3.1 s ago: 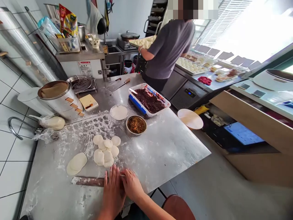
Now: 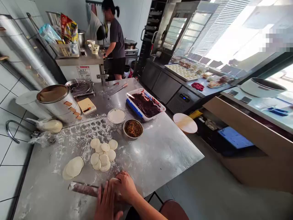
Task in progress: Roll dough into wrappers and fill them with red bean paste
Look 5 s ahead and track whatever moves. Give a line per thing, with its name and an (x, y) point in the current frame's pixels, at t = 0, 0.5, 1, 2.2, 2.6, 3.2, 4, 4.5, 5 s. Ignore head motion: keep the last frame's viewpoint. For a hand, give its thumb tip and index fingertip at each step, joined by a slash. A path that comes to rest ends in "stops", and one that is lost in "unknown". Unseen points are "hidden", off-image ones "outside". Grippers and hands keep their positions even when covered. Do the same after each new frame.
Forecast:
dark wooden rolling pin: (97, 192) (96, 202) (94, 203) (99, 188) (99, 201) (107, 186) (104, 198) (94, 202) hidden
round dough wrapper: (115, 182) (119, 192) (93, 190) (76, 166) (76, 166) (76, 166) (76, 166) (76, 166) hidden
round dough wrapper: hidden hidden hidden hidden (114, 190) (116, 188) (119, 184) (81, 171) (81, 171)
round dough wrapper: hidden hidden hidden hidden hidden hidden hidden (105, 161) (109, 185)
left hand: (114, 200)/(116, 186) (118, 207)/(118, 193) outside/(103, 204) (111, 202)/(109, 184) (114, 209)/(114, 193) (119, 200)/(116, 182) (122, 198)/(120, 180) (114, 199)/(115, 189) (117, 182)/(119, 171)
right hand: (120, 182)/(117, 186) (127, 186)/(121, 183) (100, 187)/(97, 183) (113, 184)/(110, 186) (118, 184)/(115, 187) (121, 183)/(117, 182) (123, 184)/(120, 183) (92, 167)/(87, 163) (109, 182)/(105, 177)

